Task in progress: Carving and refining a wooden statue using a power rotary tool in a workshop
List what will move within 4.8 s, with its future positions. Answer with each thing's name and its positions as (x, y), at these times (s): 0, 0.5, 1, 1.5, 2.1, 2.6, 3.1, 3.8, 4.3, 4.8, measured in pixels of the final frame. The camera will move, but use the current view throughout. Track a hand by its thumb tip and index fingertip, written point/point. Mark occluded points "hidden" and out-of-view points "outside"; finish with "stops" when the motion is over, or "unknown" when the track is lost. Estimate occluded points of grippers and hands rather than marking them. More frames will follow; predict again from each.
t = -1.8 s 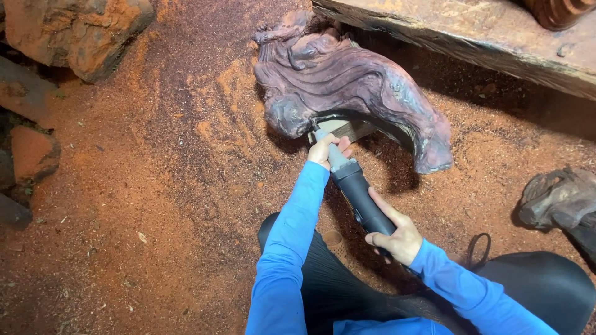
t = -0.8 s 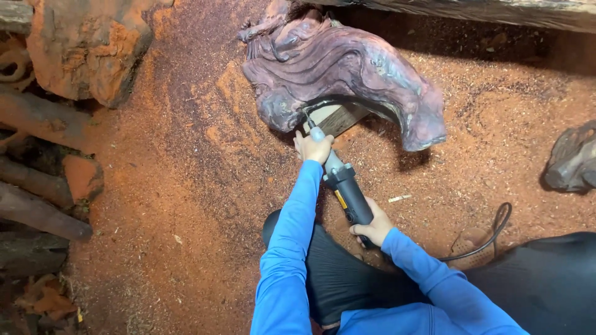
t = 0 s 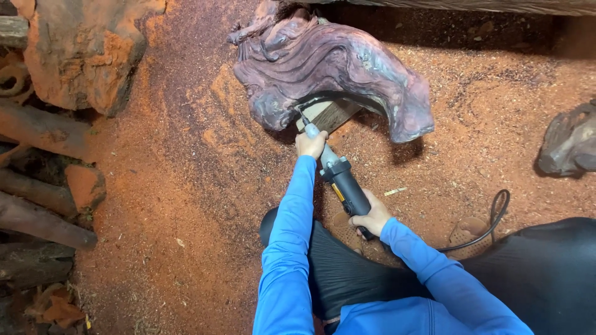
black and gray rotary tool with yellow label: (339, 175) (339, 173) (338, 173) (344, 169) (340, 165) (342, 162) (348, 160) (345, 157) (349, 159) (348, 154)
left hand: (327, 138)/(310, 136) (325, 135)/(307, 132) (319, 135)/(315, 136) (328, 133)/(300, 131) (323, 129)/(314, 131) (320, 129)/(311, 131) (324, 128)/(299, 132) (321, 124)/(301, 126) (325, 128)/(300, 132) (324, 124)/(314, 125)
right hand: (347, 222)/(351, 191) (348, 218)/(354, 186) (350, 216)/(354, 180) (354, 214)/(359, 181) (355, 210)/(361, 175) (359, 209)/(362, 171) (364, 205)/(368, 170) (364, 203)/(365, 166) stops

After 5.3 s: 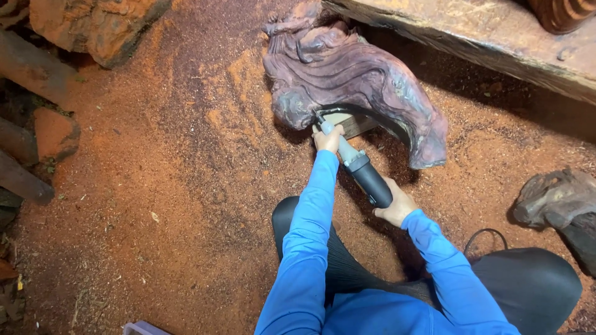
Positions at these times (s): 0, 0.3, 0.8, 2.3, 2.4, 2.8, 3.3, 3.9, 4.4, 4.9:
left hand: (345, 131)/(316, 131) (343, 131)/(320, 132) (338, 130)/(323, 131) (346, 133)/(329, 134) (347, 134)/(330, 134) (344, 134)/(330, 135) (343, 135)/(327, 136) (342, 135)/(324, 134) (345, 132)/(323, 130) (346, 135)/(329, 135)

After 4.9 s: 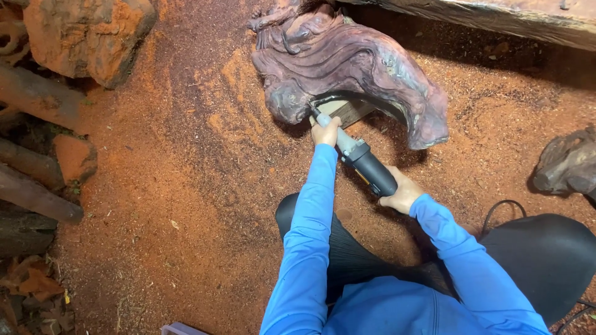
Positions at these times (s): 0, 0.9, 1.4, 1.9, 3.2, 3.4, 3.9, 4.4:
black and gray rotary tool with yellow label: (359, 155) (359, 157) (359, 159) (357, 156) (358, 149) (363, 154) (355, 190) (359, 192)
left hand: (342, 124)/(326, 125) (341, 121)/(318, 122) (342, 122)/(318, 123) (338, 121)/(317, 120) (336, 117)/(321, 122) (345, 110)/(338, 113) (337, 140)/(337, 139) (347, 141)/(348, 136)
right hand: (376, 202)/(380, 168) (370, 205)/(373, 174) (369, 206)/(371, 178) (369, 204)/(374, 173) (376, 194)/(379, 159) (375, 209)/(383, 167) (406, 239)/(419, 222) (402, 234)/(412, 208)

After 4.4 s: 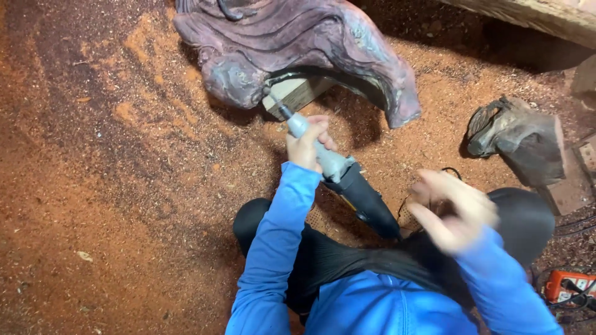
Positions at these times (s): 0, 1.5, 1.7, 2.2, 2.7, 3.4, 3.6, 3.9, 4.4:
black and gray rotary tool with yellow label: (346, 180) (487, 163) (547, 154) (544, 155) (531, 157) outside outside outside outside
dark purplish carved wooden statue: (289, 37) (289, 37) (294, 35) (271, 59) (269, 82) (258, 67) (256, 62) (255, 68) (254, 69)
left hand: (328, 123)/(326, 117) (403, 101)/(383, 94) (402, 100)/(383, 96) (378, 150)/(356, 148) (396, 164)/(371, 156) (398, 163)/(378, 155) (398, 162)/(377, 155) (397, 164)/(372, 156) (397, 164)/(372, 157)
right hand: (406, 219)/(412, 190) (471, 196)/(458, 170) (526, 185)/(503, 159) (523, 186)/(508, 147) (514, 184)/(495, 149) outside outside outside outside

